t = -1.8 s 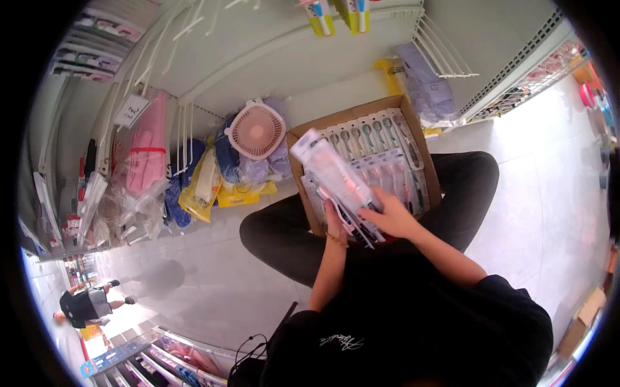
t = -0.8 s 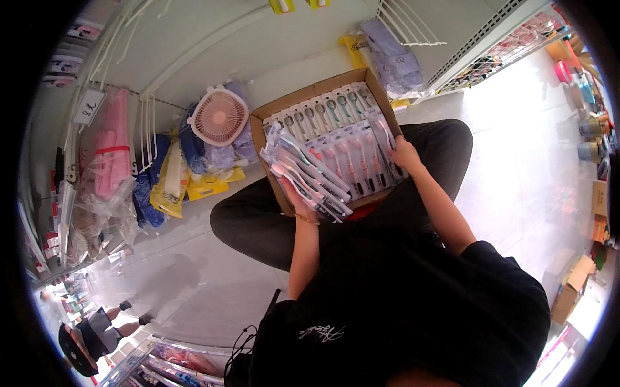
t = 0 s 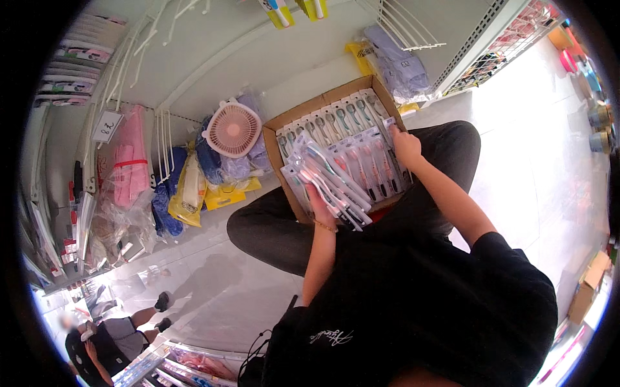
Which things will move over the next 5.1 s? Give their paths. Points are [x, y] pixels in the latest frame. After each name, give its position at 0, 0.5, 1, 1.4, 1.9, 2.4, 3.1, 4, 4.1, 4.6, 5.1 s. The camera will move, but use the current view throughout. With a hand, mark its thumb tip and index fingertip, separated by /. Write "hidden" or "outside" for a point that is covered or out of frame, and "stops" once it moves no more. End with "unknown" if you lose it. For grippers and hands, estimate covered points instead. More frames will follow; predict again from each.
bunch of packaged toothbrushes: [327, 181] [333, 182] [338, 181] [339, 182] [335, 179] [299, 187] [275, 193] [283, 189] [287, 190] [294, 192] [296, 192]
pink toothbrush pack: hidden hidden hidden hidden hidden [293, 180] [283, 160] [265, 152] stops
left hand: [305, 184]/[324, 164] [308, 182]/[330, 163] [313, 181]/[335, 164] [316, 180]/[337, 163] [313, 178]/[335, 163] [280, 183]/[297, 170] [254, 196]/[264, 179] [265, 189]/[276, 174] [270, 186]/[282, 172] [282, 183]/[291, 177] [285, 183]/[292, 179]
right hand: [398, 141]/[395, 125] [389, 125]/[386, 120] [384, 118]/[380, 116] [380, 119]/[377, 114] [380, 130]/[375, 122] [315, 191]/[318, 183] [297, 174]/[302, 156] [304, 197]/[303, 191] [307, 196]/[306, 191] [324, 163]/[323, 163] [316, 170]/[316, 156]

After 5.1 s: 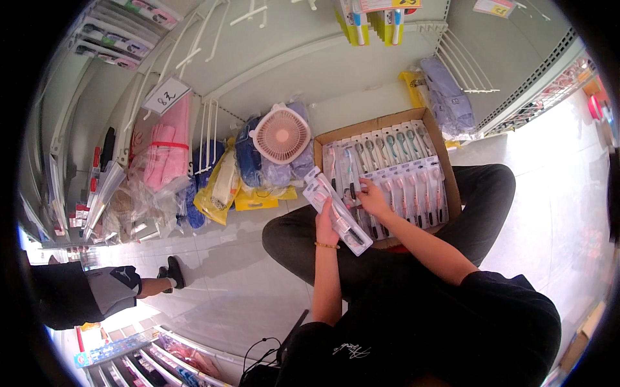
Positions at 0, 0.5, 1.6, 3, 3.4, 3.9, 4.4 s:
bunch of packaged toothbrushes: [337, 210] [333, 209] [343, 215] [342, 202] [343, 205] [346, 168] [346, 169]
pink toothbrush pack: hidden hidden [345, 211] [358, 166] stops
pink toothbrush pack: hidden hidden hidden [342, 201] [343, 205] [385, 166] [378, 163]
left hand: [329, 199]/[334, 196] [324, 201]/[327, 197] [337, 204]/[339, 200] [341, 199]/[340, 193] [341, 203]/[341, 196] [355, 185]/[341, 176] [361, 188]/[339, 180]
right hand: [358, 192]/[359, 178] [356, 194]/[357, 180] [356, 232]/[362, 224] [361, 180]/[372, 165] [365, 204]/[372, 186] [390, 193]/[392, 188] [383, 183]/[391, 172]

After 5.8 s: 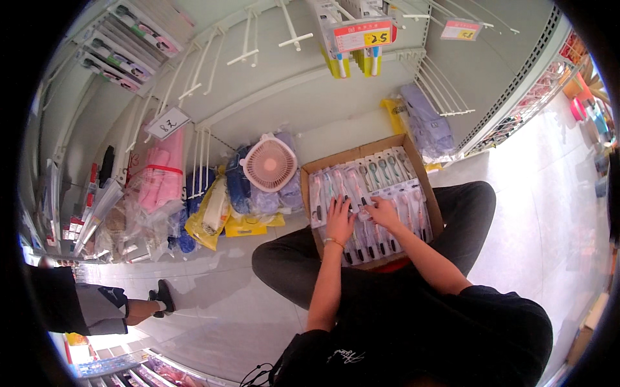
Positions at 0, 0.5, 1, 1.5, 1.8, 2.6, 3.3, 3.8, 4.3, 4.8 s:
cardboard box of toothbrushes: [370, 200] [370, 200] [370, 205] [371, 202] [368, 202] [364, 185] [362, 171] stops
left hand: [353, 216]/[349, 200] [357, 219]/[349, 202] [398, 245]/[399, 232] [405, 251]/[410, 242] [400, 250]/[407, 241] [397, 228]/[402, 223] [388, 212]/[387, 207] [380, 219]/[382, 216] [371, 219]/[373, 216] [371, 219]/[373, 217]
right hand: [365, 207]/[369, 201] [363, 210]/[369, 196] [385, 133]/[375, 119] [411, 113]/[402, 104] [421, 147]/[414, 139] [423, 200]/[418, 195] [471, 109]/[465, 103] outside outside outside

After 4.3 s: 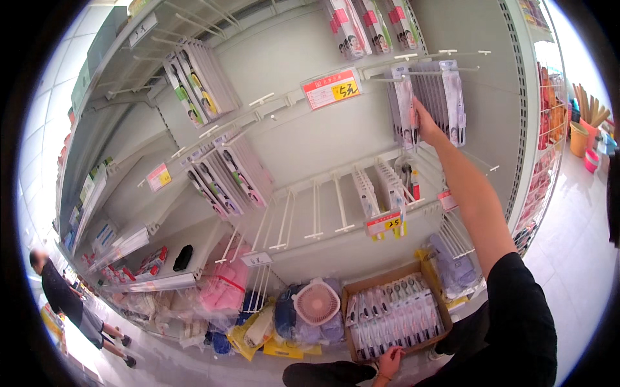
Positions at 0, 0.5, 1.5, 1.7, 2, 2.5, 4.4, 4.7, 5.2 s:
stack of packaged toothbrushes: [404, 106] [399, 112] [413, 108] [417, 113] [415, 133] [417, 328] [372, 332] stops
pink toothbrush pack: hidden hidden hidden hidden hidden [422, 327] [390, 303] stops
left hand: [398, 351]/[400, 349] [398, 352]/[401, 350] [401, 350]/[404, 348] [398, 351]/[401, 348] [404, 348]/[406, 344] [408, 355]/[416, 349] [383, 351]/[385, 345] stops
right hand: [413, 101]/[403, 107] [405, 107]/[398, 113] [407, 113]/[415, 88] [414, 122]/[416, 95] [425, 155]/[423, 113] [415, 335]/[416, 326] [395, 313]/[401, 307] stops

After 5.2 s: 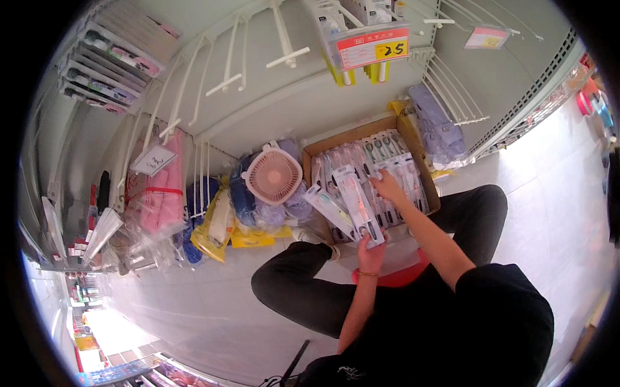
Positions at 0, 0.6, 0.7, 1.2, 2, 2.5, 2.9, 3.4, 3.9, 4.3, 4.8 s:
stack of packaged toothbrushes: [351, 206] [369, 204] [367, 205] [350, 208] [337, 201] [345, 200] [346, 201] [352, 201] [390, 178] [389, 162] [385, 163]
orange toothbrush pack: [358, 205] [382, 204] [380, 204] [395, 193] [378, 163] [375, 160] [375, 160] [372, 160] [372, 160] [372, 160] hidden
orange toothbrush pack: hidden hidden hidden [359, 203] [337, 201] [346, 199] [347, 200] [353, 200] [391, 178] [390, 162] [385, 163]
left hand: [367, 235]/[369, 225] [378, 231]/[386, 225] [376, 231]/[383, 224] [367, 232]/[366, 222] [359, 228]/[351, 212] [365, 228]/[360, 212] [367, 229]/[362, 213] [369, 229]/[367, 215] [338, 215]/[341, 213] [312, 197]/[317, 198] [320, 196]/[318, 195]
right hand: [373, 179]/[378, 172] [392, 229]/[390, 223] [392, 229]/[389, 222] [400, 217]/[398, 213] [385, 172]/[392, 167] [379, 169]/[383, 164] [384, 176]/[392, 168] [380, 185]/[382, 181] [394, 188]/[390, 187] [392, 168]/[391, 169] [388, 168]/[386, 171]

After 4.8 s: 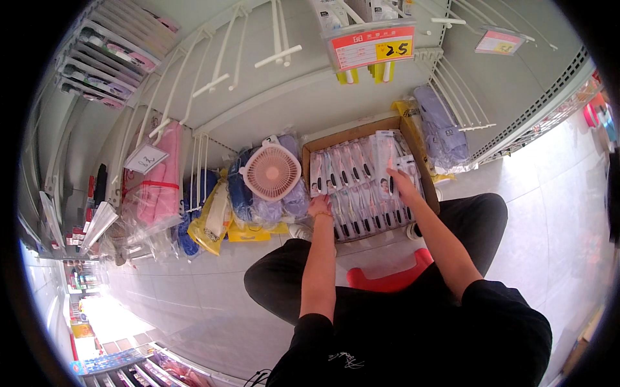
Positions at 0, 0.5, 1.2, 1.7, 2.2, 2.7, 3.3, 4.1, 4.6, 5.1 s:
stack of packaged toothbrushes: [386, 164] [383, 165] [383, 161] [383, 158] [384, 159] [381, 156] [385, 194] [372, 212] stops
orange toothbrush pack: [387, 164] [385, 165] [386, 161] [386, 158] [387, 159] [382, 156] [387, 194] [400, 163] [386, 162] [387, 163]
left hand: [319, 194]/[317, 193] [318, 194]/[319, 196] [326, 195]/[323, 195] [324, 196]/[318, 196] [333, 196]/[330, 195] [361, 192]/[361, 189] [377, 200]/[381, 198] [372, 215]/[371, 206] [374, 218]/[376, 211] [376, 217]/[377, 210]
right hand: [389, 169]/[387, 173] [386, 170]/[384, 173] [382, 166]/[391, 168] [383, 165]/[386, 166] [386, 163]/[388, 164] [383, 161]/[385, 162] [391, 200]/[395, 199] [404, 170]/[412, 163] [390, 173]/[396, 164] [395, 179]/[397, 172]

